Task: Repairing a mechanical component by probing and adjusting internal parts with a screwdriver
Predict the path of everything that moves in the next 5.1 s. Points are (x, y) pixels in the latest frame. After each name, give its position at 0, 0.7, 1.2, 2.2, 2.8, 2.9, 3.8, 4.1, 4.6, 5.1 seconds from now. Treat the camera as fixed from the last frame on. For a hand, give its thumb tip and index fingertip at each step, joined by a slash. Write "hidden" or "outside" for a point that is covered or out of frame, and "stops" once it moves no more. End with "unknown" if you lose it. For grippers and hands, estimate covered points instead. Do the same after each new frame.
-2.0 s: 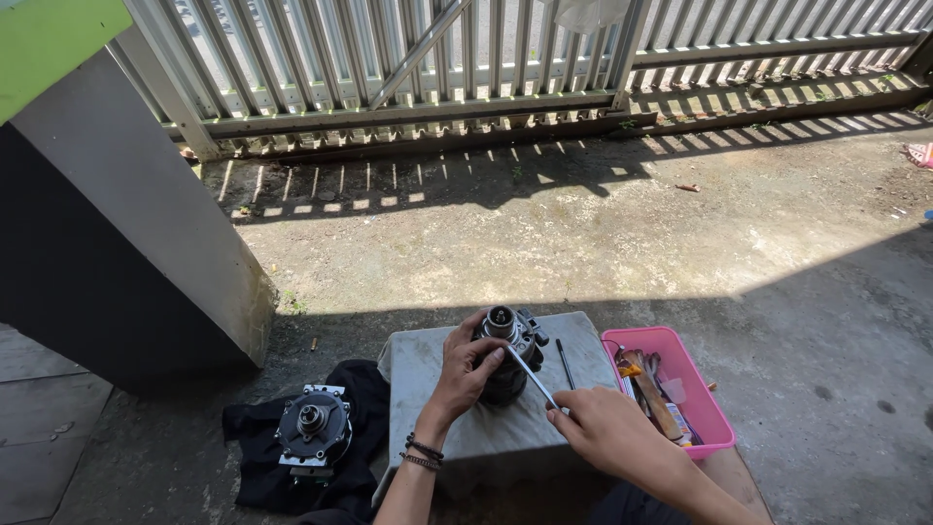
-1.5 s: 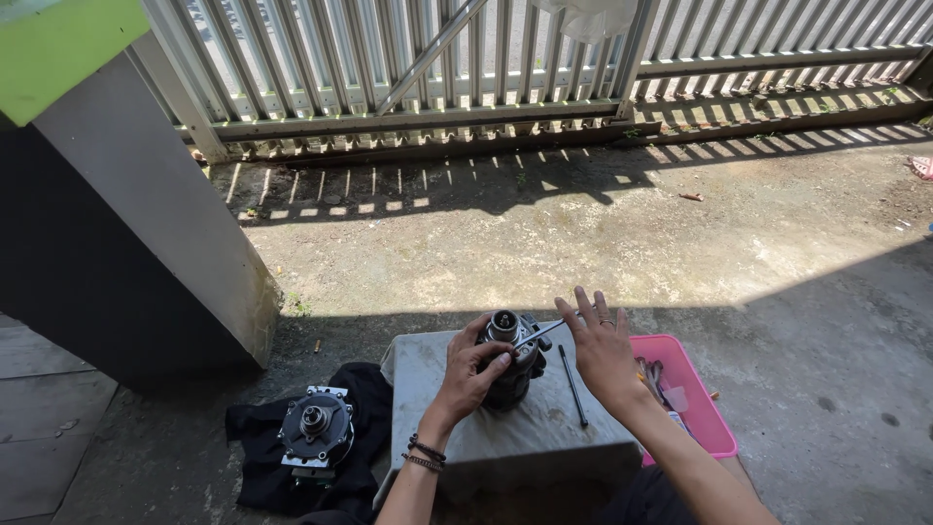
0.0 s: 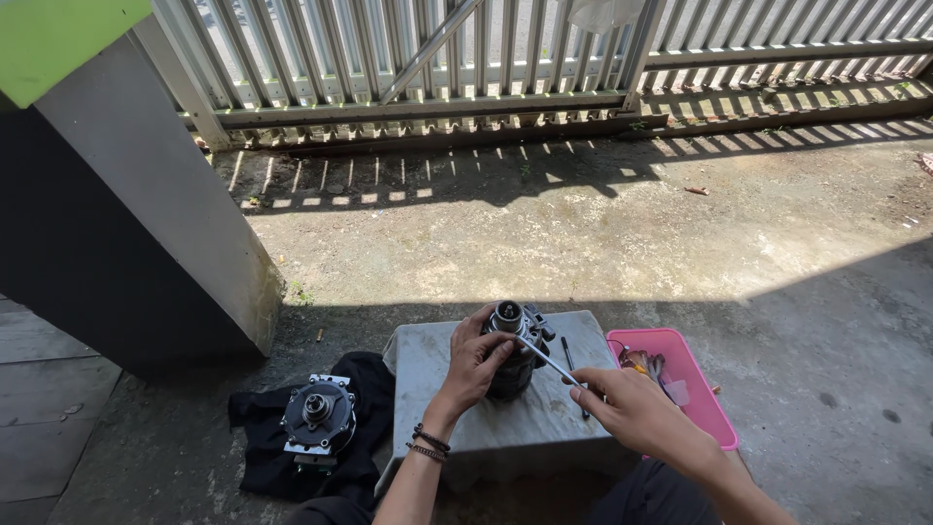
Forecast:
long silver wrench: (563, 372) (549, 315) (530, 302) (559, 378) (566, 322) (552, 310) (566, 326) (572, 361) (557, 382) (570, 350)
right hand: (578, 393)/(575, 392) (578, 323)/(554, 283) (536, 292)/(530, 278) (574, 404)/(578, 398) (602, 343)/(577, 301) (585, 328)/(558, 286) (584, 328)/(591, 330) (588, 381)/(601, 393) (568, 405)/(581, 417) (602, 365)/(604, 355)

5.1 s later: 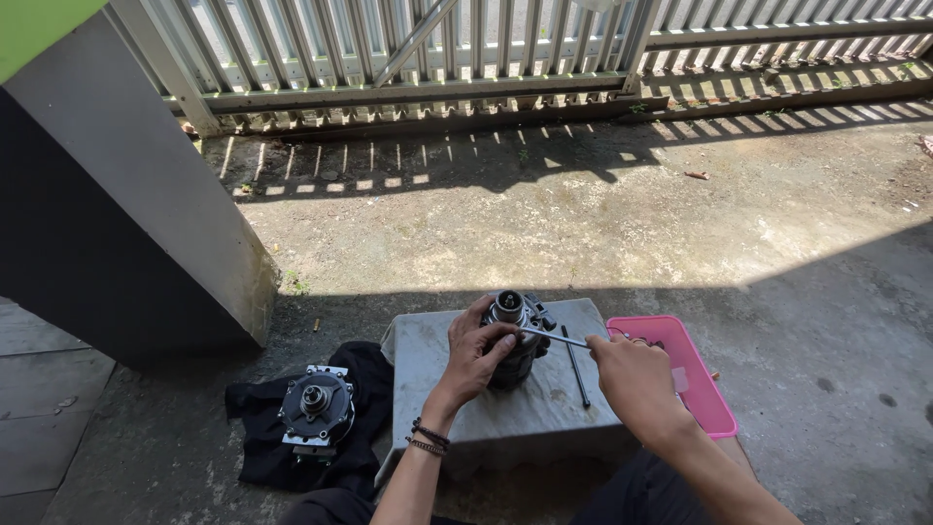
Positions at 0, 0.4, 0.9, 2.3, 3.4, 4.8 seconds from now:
long silver wrench: (567, 340) (530, 293) (539, 280) (568, 320) (571, 328) (528, 294)
right hand: (600, 354)/(601, 344) (553, 296)/(521, 259) (542, 275)/(538, 255) (607, 336)/(581, 299) (589, 339)/(599, 346) (538, 288)/(520, 267)

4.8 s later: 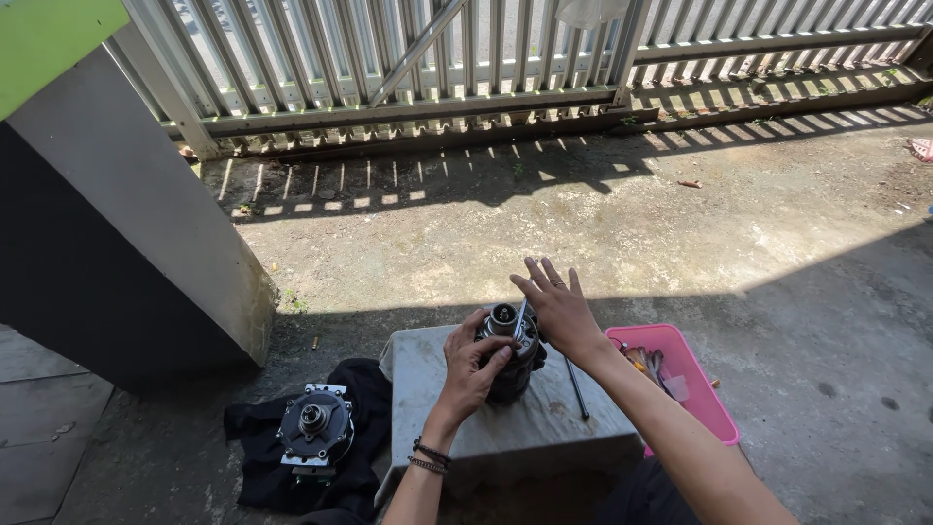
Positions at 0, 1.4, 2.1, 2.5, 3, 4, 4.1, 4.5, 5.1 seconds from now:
long silver wrench: (522, 306) (557, 377) (523, 306) (524, 300) (563, 355) (545, 314) (528, 305) (527, 304) (566, 345)
right hand: (532, 300)/(513, 279) (579, 401)/(580, 384) (543, 304)/(517, 282) (523, 286)/(526, 272) (578, 371)/(598, 372) (582, 322)/(546, 289) (551, 307)/(521, 276) (527, 301)/(512, 278) (583, 356)/(584, 357)

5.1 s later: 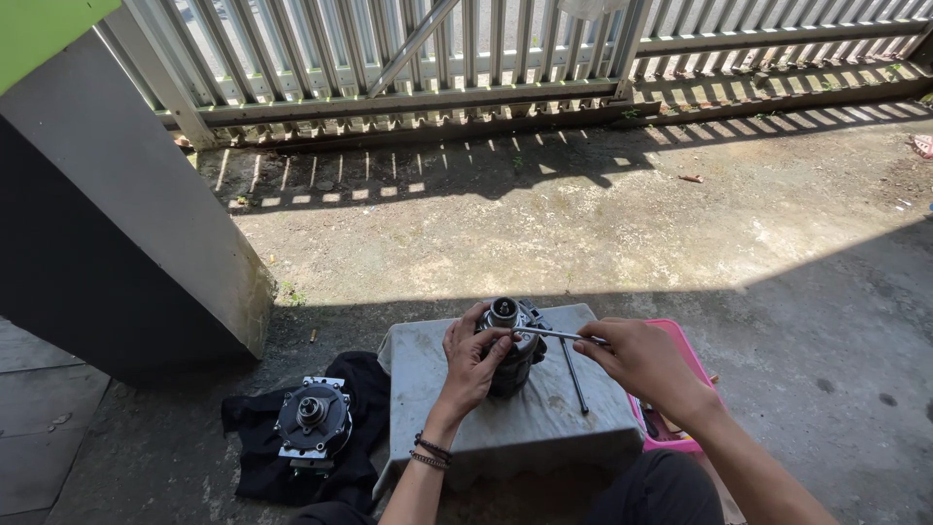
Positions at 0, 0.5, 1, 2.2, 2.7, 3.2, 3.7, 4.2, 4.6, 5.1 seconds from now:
long silver wrench: (564, 335) (558, 368) (540, 297) (561, 356) (557, 372) (531, 298) (533, 293) (565, 345) (557, 370) (559, 320)
right hand: (580, 346)/(582, 347) (571, 389)/(577, 380) (574, 309)/(537, 277) (578, 375)/(580, 372) (570, 393)/(580, 387) (545, 303)/(526, 268) (541, 287)/(532, 265) (583, 361)/(580, 352) (569, 391)/(574, 389) (593, 329)/(567, 297)

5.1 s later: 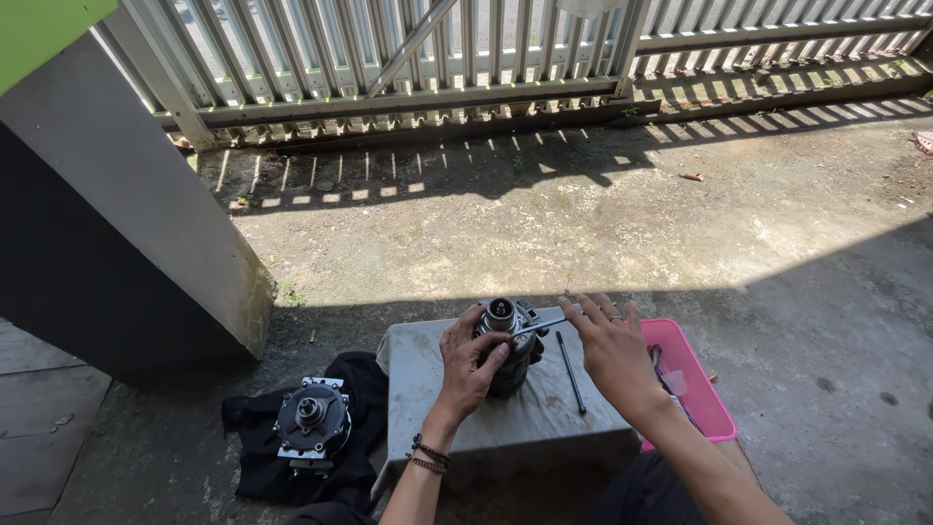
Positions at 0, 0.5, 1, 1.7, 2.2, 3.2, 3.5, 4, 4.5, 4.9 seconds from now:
long silver wrench: (554, 322) (520, 301) (561, 328) (559, 364) (526, 297) (563, 337) (560, 372) (547, 381) (550, 377) (537, 383)
right hand: (588, 331)/(561, 300) (526, 291)/(516, 276) (574, 331)/(583, 333) (577, 381)/(585, 378) (534, 291)/(519, 275) (584, 348)/(590, 354) (573, 396)/(583, 399) (552, 397)/(562, 404) (553, 393)/(571, 410) (542, 399)/(552, 411)

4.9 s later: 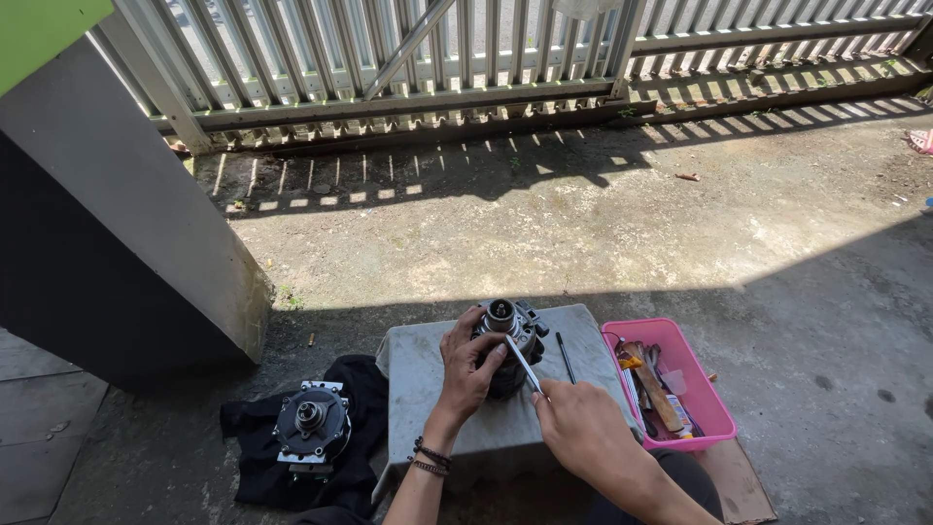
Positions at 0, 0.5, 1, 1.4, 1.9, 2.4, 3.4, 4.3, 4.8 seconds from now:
long silver wrench: (535, 382) (531, 387) (519, 395) (511, 397) (510, 399) (491, 397) (527, 304) (566, 355) (537, 391)
right hand: (540, 398)/(550, 410) (534, 407)/(539, 417) (513, 402)/(503, 418) (508, 393)/(494, 404) (511, 400)/(493, 407) (489, 403)/(473, 413) (543, 299)/(531, 267) (579, 369)/(604, 387) (540, 414)/(552, 441)

